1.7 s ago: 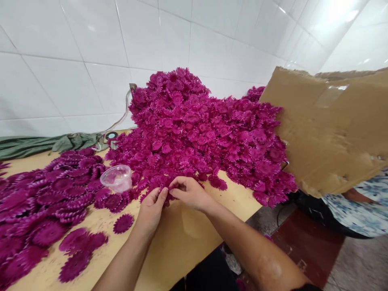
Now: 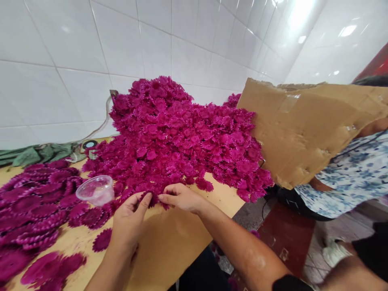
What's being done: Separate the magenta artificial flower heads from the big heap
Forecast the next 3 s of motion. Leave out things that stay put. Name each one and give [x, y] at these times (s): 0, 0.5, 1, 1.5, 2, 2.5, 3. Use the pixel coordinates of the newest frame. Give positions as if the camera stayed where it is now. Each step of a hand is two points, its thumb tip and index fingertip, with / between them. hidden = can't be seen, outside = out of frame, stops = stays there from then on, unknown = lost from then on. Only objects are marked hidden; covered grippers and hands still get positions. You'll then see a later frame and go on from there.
layered magenta flower head: [154, 199] [153, 195] [145, 198] [151, 202] [155, 201] [157, 196] [158, 195]
left hand: [154, 194]/[150, 194] [157, 193]/[153, 192] [153, 193]/[147, 192] [154, 189]/[155, 200] [161, 194]/[153, 208] [155, 185]/[157, 198] [160, 194]/[157, 198]
right hand: [156, 197]/[165, 202] [158, 187]/[156, 181] [166, 177]/[171, 180] [149, 198]/[150, 193] [173, 167]/[173, 166] [152, 195]/[159, 195] [172, 168]/[172, 166]

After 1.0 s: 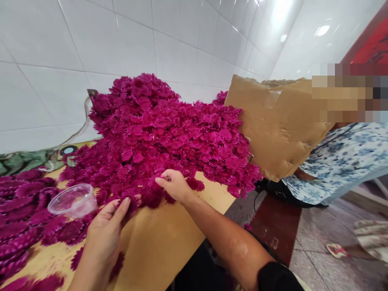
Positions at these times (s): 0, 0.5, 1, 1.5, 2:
layered magenta flower head: [129, 205] [137, 208] [140, 207] [143, 202] [144, 200]
left hand: [137, 199]/[132, 199] [138, 195]/[141, 206] [146, 199]/[139, 215] [139, 190]/[143, 204] [147, 199]/[144, 204]
right hand: [153, 181]/[159, 183] [134, 204]/[135, 199] [161, 170]/[161, 168] [136, 201]/[145, 200] [159, 170]/[160, 168]

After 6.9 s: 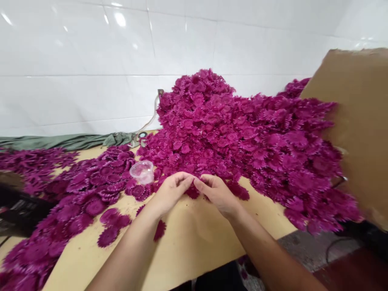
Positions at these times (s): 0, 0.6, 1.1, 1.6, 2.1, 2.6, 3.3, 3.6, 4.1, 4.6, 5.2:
layered magenta flower head: [193, 188] [190, 191] [182, 186] [171, 183] [182, 185] [193, 188] hidden hidden hidden hidden hidden
flat magenta flower head: [141, 211] [141, 211] [141, 211] [141, 211] [141, 211] [141, 211] [141, 211] [144, 212] [148, 213] [164, 199] [139, 174]
left hand: [197, 179]/[197, 181] [191, 180]/[190, 186] [177, 178]/[176, 184] [169, 179]/[168, 179] [182, 182]/[178, 175] [190, 184]/[193, 185] [193, 172]/[191, 160] [162, 195]/[172, 188] [121, 221]/[130, 214] [164, 196]/[168, 207] [158, 209]/[165, 217]
right hand: [194, 180]/[205, 190] [185, 186]/[198, 196] [180, 196]/[193, 203] [186, 183]/[194, 184] [187, 178]/[193, 177] [188, 171]/[193, 177] [206, 166]/[210, 156] [179, 200]/[176, 204] [154, 208]/[149, 206] [167, 199]/[168, 205] [146, 180]/[146, 175]

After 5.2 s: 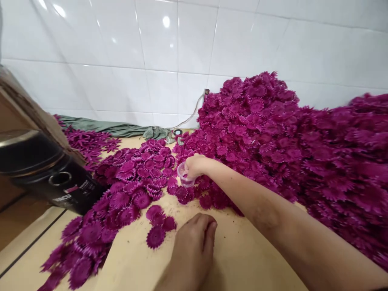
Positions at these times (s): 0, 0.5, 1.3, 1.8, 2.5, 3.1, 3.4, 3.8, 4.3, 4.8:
flat magenta flower head: [185, 175] [197, 181] [225, 193] [240, 199] [241, 204] [237, 202] [240, 208] [244, 205] [240, 203] [240, 205]
left hand: [212, 222]/[217, 232] [215, 225]/[218, 239] [224, 184]/[229, 183] [245, 194]/[239, 192] [248, 195]/[240, 207] [243, 194]/[231, 209] [244, 195]/[241, 211] [248, 200]/[249, 213] [248, 202]/[240, 202] [249, 200]/[238, 203]

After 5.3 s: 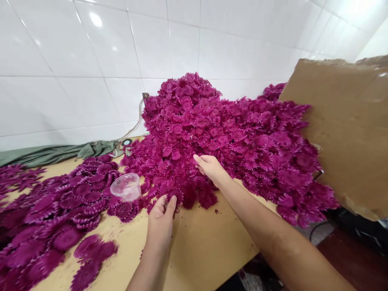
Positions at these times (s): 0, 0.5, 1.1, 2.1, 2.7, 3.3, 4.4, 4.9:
flat magenta flower head: [172, 200] [174, 196] [170, 195] [175, 202] [184, 199] [174, 205] [179, 204] [180, 203]
left hand: [180, 194]/[177, 198] [180, 194]/[177, 194] [176, 192]/[173, 192] [183, 199]/[179, 207] [186, 200]/[182, 211] [172, 194]/[174, 209] [184, 198]/[180, 211] [185, 198]/[179, 208]
right hand: [189, 155]/[199, 166] [173, 179]/[188, 190] [192, 164]/[189, 165] [195, 160]/[191, 157] [188, 184]/[185, 188] [173, 207]/[173, 201] [190, 185]/[191, 189] [188, 190]/[185, 190]

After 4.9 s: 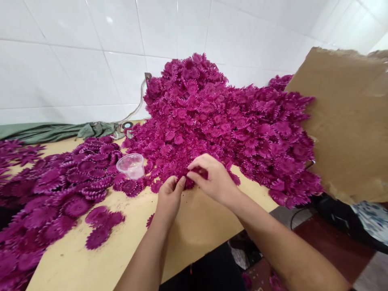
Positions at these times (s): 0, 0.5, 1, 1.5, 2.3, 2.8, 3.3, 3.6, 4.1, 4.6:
left hand: [189, 177]/[183, 186] [191, 180]/[189, 182] [190, 175]/[181, 191] [189, 180]/[186, 186] [189, 176]/[183, 187] [193, 180]/[188, 186] [192, 179]/[186, 183] [194, 180]/[188, 188] [191, 178]/[188, 188] [192, 179]/[188, 181]
right hand: [192, 170]/[188, 170] [213, 151]/[209, 147] [180, 191]/[180, 186] [206, 151]/[204, 145] [200, 161]/[203, 150] [201, 158]/[200, 162] [188, 180]/[185, 175] [187, 182]/[186, 169] [188, 178]/[186, 176] [202, 157]/[199, 149]

